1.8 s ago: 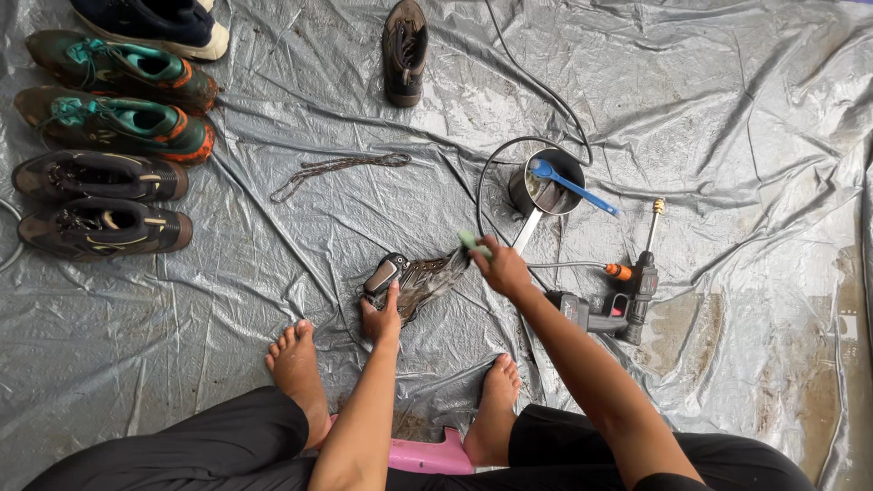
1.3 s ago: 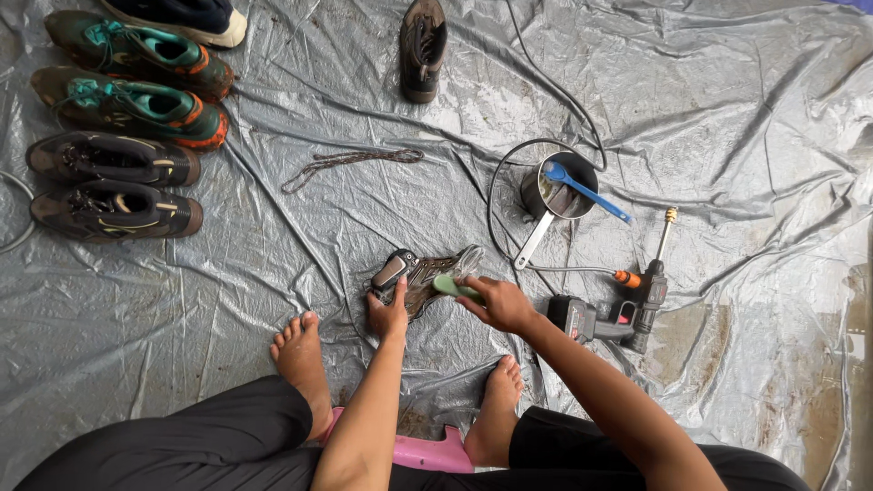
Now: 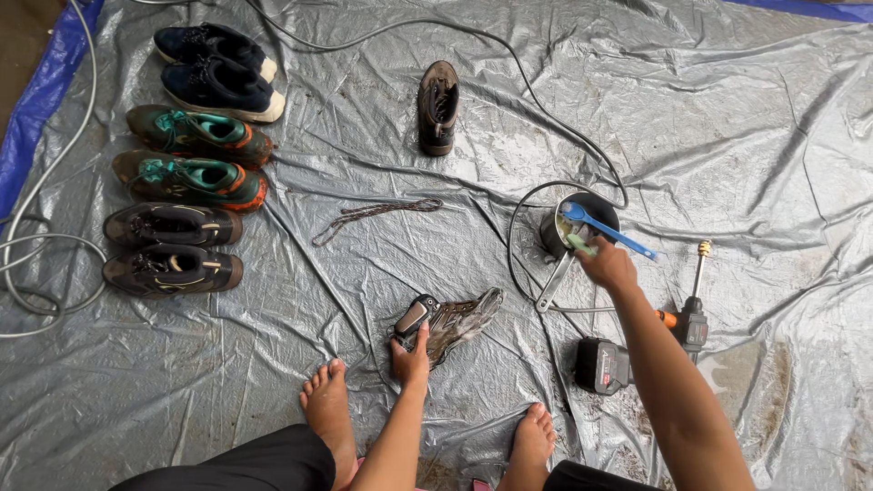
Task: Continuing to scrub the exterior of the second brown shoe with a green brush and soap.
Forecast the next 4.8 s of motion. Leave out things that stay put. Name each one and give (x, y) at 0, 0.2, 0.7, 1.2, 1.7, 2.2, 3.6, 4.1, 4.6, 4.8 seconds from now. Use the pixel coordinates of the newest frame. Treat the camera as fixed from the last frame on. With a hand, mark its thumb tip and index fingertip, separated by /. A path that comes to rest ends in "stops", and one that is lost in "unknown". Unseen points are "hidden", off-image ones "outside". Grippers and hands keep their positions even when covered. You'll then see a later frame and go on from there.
green scrub brush: (577, 241) (583, 239) (569, 230) (549, 245) (461, 331) (478, 315) (482, 308) (479, 311) (438, 317) (476, 300)
left hand: (428, 328)/(399, 342) (343, 368)/(343, 362) (351, 370)/(339, 362) (429, 327)/(401, 341) (443, 323)/(406, 320) (432, 332)/(419, 340) (437, 310)/(426, 317) (418, 314)/(416, 323) (408, 316)/(421, 328) (417, 316)/(421, 326)
right hand: (571, 259)/(582, 253) (588, 250)/(600, 251) (562, 242)/(572, 233) (540, 262)/(550, 252) (457, 353)/(459, 337) (475, 335)/(481, 319) (477, 327)/(484, 324) (474, 329)/(479, 327) (438, 344)/(439, 328) (474, 318)/(477, 309)

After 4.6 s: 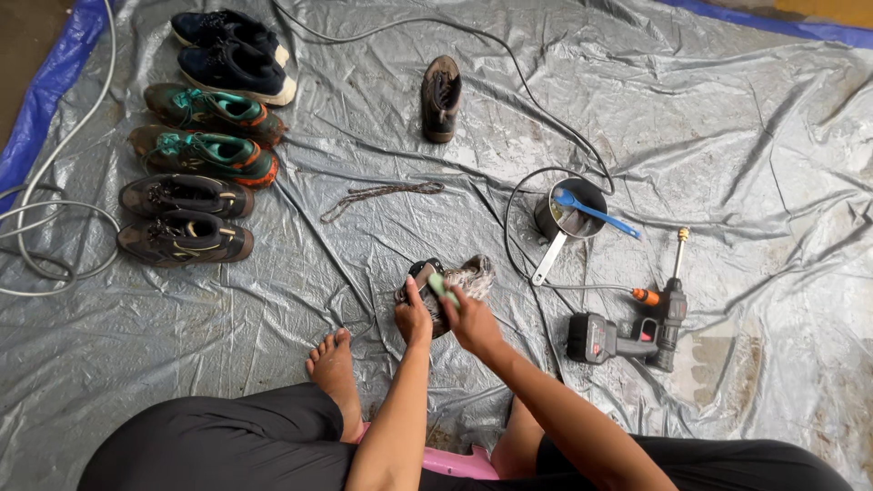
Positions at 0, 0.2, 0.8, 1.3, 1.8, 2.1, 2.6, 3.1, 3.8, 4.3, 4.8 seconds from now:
green scrub brush: (441, 286) (476, 274) (475, 280) (471, 289) (490, 296) (492, 299) (461, 309) (492, 280) (569, 223) (559, 213) (492, 265)
soapy brown unlaced shoe: (447, 289) (448, 296) (456, 299) (455, 300) (463, 303) (463, 308) (458, 299) (467, 305) (469, 280) stops
left hand: (413, 285)/(423, 301) (422, 285)/(424, 299) (451, 291)/(438, 299) (445, 291)/(436, 298) (463, 303)/(441, 312) (473, 317)/(446, 321) (453, 307)/(436, 329) (453, 305)/(441, 330) (464, 304)/(437, 302) (458, 310)/(436, 297) (460, 301)/(437, 297)
right hand: (441, 311)/(442, 298) (474, 290)/(476, 283) (471, 293)/(478, 292) (467, 308)/(474, 303) (489, 313)/(495, 304) (492, 318)/(495, 307) (464, 333)/(466, 320) (491, 300)/(493, 286) (561, 242)/(571, 228) (566, 218)/(569, 224) (495, 286)/(497, 272)

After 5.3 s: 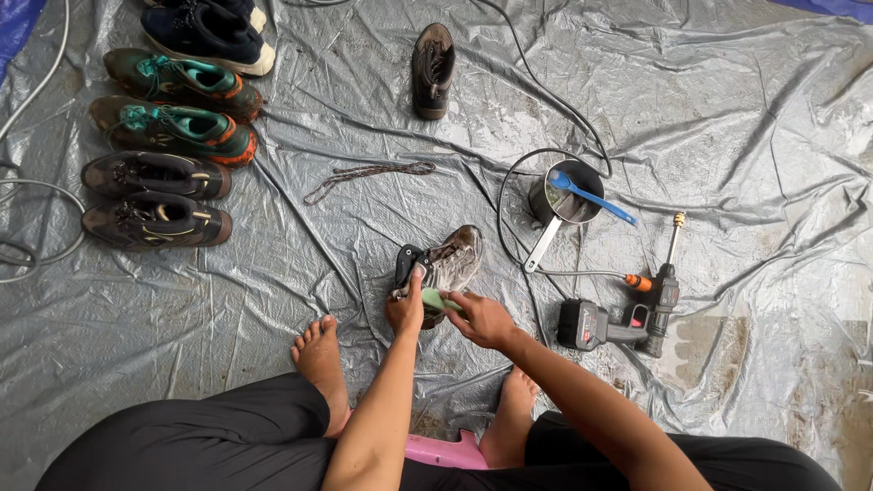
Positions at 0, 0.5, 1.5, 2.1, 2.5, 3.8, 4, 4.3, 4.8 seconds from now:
green scrub brush: (438, 299) (460, 274) (439, 291) (473, 268) (473, 274) (463, 261) (451, 286) (552, 207) (548, 199)
left hand: (424, 278)/(414, 300) (429, 283)/(417, 301) (410, 280)/(410, 305) (431, 276)/(419, 304) (421, 276)/(414, 302) (426, 275)/(423, 295) (420, 266)/(408, 266) (439, 273)/(430, 263) (442, 295)/(428, 284)
right hand: (447, 320)/(445, 305) (459, 294)/(464, 280) (443, 314)/(443, 296) (473, 287)/(478, 272) (472, 298)/(476, 285) (462, 282)/(466, 266) (455, 306)/(457, 293) (542, 227)/(556, 216) (545, 212)/(551, 209)

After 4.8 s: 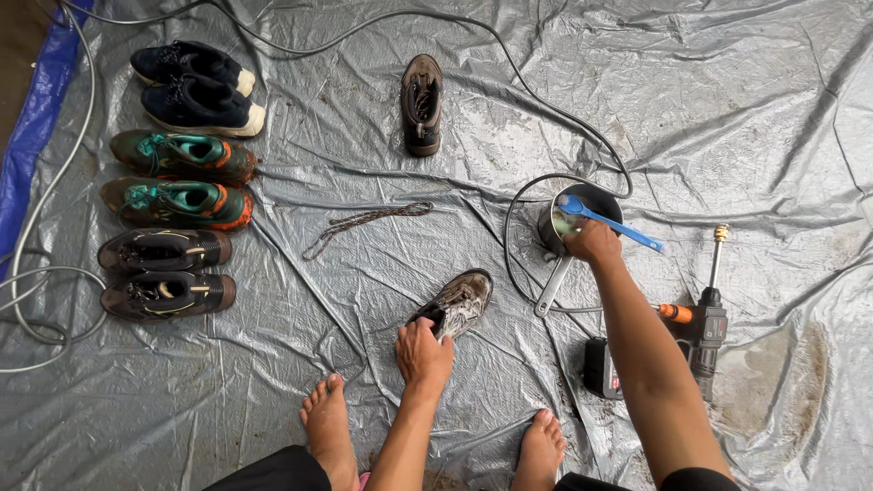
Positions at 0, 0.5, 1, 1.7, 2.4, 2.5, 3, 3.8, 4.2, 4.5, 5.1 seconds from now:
green scrub brush: (563, 225) (552, 228) (430, 339) (430, 310) (451, 291) (481, 260) (484, 277) (475, 311) (480, 325) (471, 339) (448, 307)
soapy brown unlaced shoe: (453, 307) (451, 304) (439, 305) (430, 313) (442, 310) (449, 317) (458, 316) (461, 316) (461, 320) (462, 317) (452, 313)
left hand: (450, 344)/(435, 332) (451, 323)/(445, 313) (420, 320)/(420, 310) (409, 311)/(420, 314) (425, 312)/(436, 319) (441, 309)/(451, 319) (460, 313)/(463, 317) (440, 302)/(447, 317) (441, 309)/(444, 310) (444, 320)/(443, 315) (425, 316)/(436, 313)
right hand: (561, 241)/(568, 235) (550, 249)/(558, 246) (444, 366)/(439, 341) (437, 330)/(440, 308) (457, 314)/(456, 296) (478, 282)/(481, 264) (485, 304)/(484, 290) (484, 336)/(481, 315) (486, 354)/(482, 326) (469, 361)/(470, 343) (447, 326)/(450, 317)

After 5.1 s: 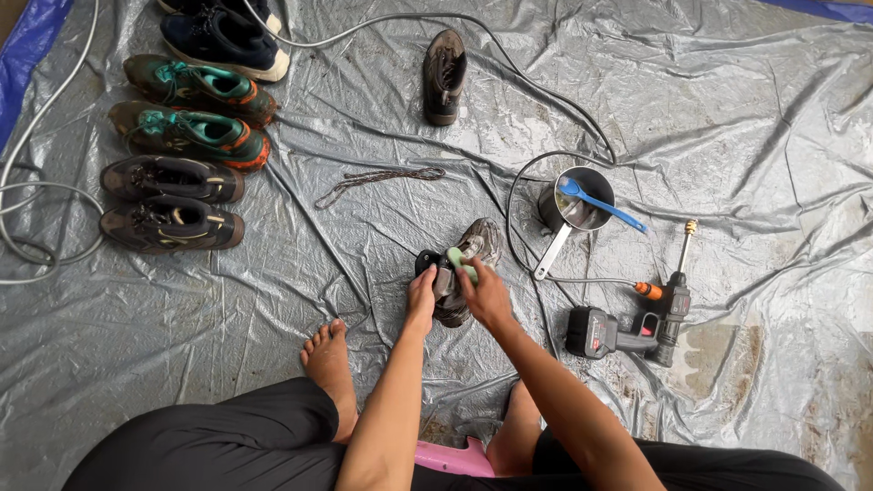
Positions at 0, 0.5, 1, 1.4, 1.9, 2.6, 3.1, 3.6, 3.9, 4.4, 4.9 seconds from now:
green scrub brush: (461, 262) (444, 274) (455, 266) (437, 269) (473, 279) (480, 300) (501, 285) (486, 268) (498, 268) (470, 293) (474, 298)
soapy brown unlaced shoe: (462, 269) (465, 259) (466, 261) (463, 254) (424, 240) (439, 297) (440, 292) (435, 286) (441, 287) stops
left hand: (438, 268)/(446, 268) (423, 261)/(436, 269) (430, 267)/(439, 275) (416, 256)/(433, 259) (421, 255)/(431, 257) (467, 312)/(471, 319) (451, 294)/(457, 322) (445, 276)/(464, 283) (453, 280)/(470, 288) (459, 287)/(475, 285) (466, 297)/(476, 295)
right hand: (459, 278)/(461, 272) (441, 289)/(444, 279) (450, 279)/(453, 272) (431, 278)/(437, 271) (466, 287)/(472, 281) (477, 314)/(480, 304) (479, 288)/(489, 296) (495, 280)/(493, 265) (492, 278)/(497, 260) (464, 309)/(468, 291) (473, 317)/(476, 299)

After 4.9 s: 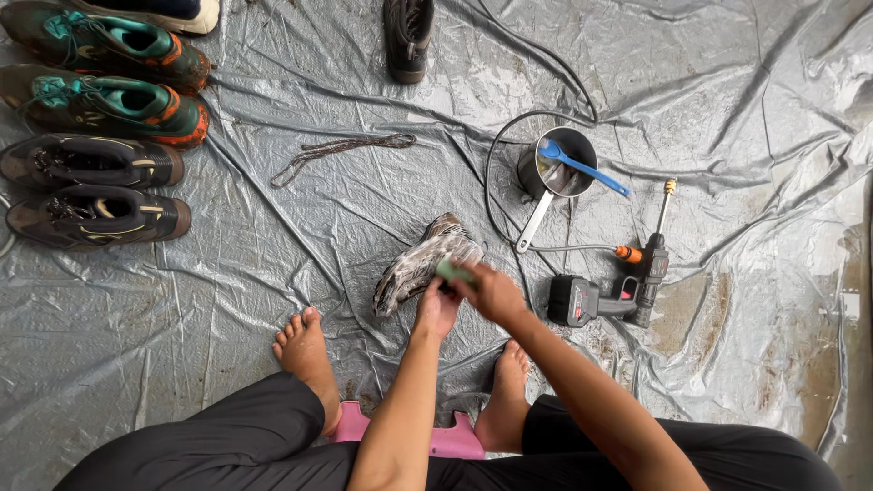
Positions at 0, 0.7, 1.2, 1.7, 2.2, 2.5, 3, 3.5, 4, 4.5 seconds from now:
green scrub brush: (453, 273) (455, 282) (483, 249) (459, 263) (492, 252) (494, 250) (464, 280) (477, 259) (499, 236) (476, 254)
soapy brown unlaced shoe: (423, 265) (423, 262) (424, 263) (429, 267) (434, 269) (432, 266) (433, 264) (430, 258) (433, 258) (439, 258)
right hand: (453, 294)/(455, 274) (453, 301)/(456, 282) (472, 266)/(477, 247) (455, 275)/(456, 258) (485, 264)/(494, 252) (486, 263)/(496, 250) (467, 300)/(470, 282) (472, 280)/(478, 263) (489, 252)/(496, 240) (475, 274)/(478, 256)

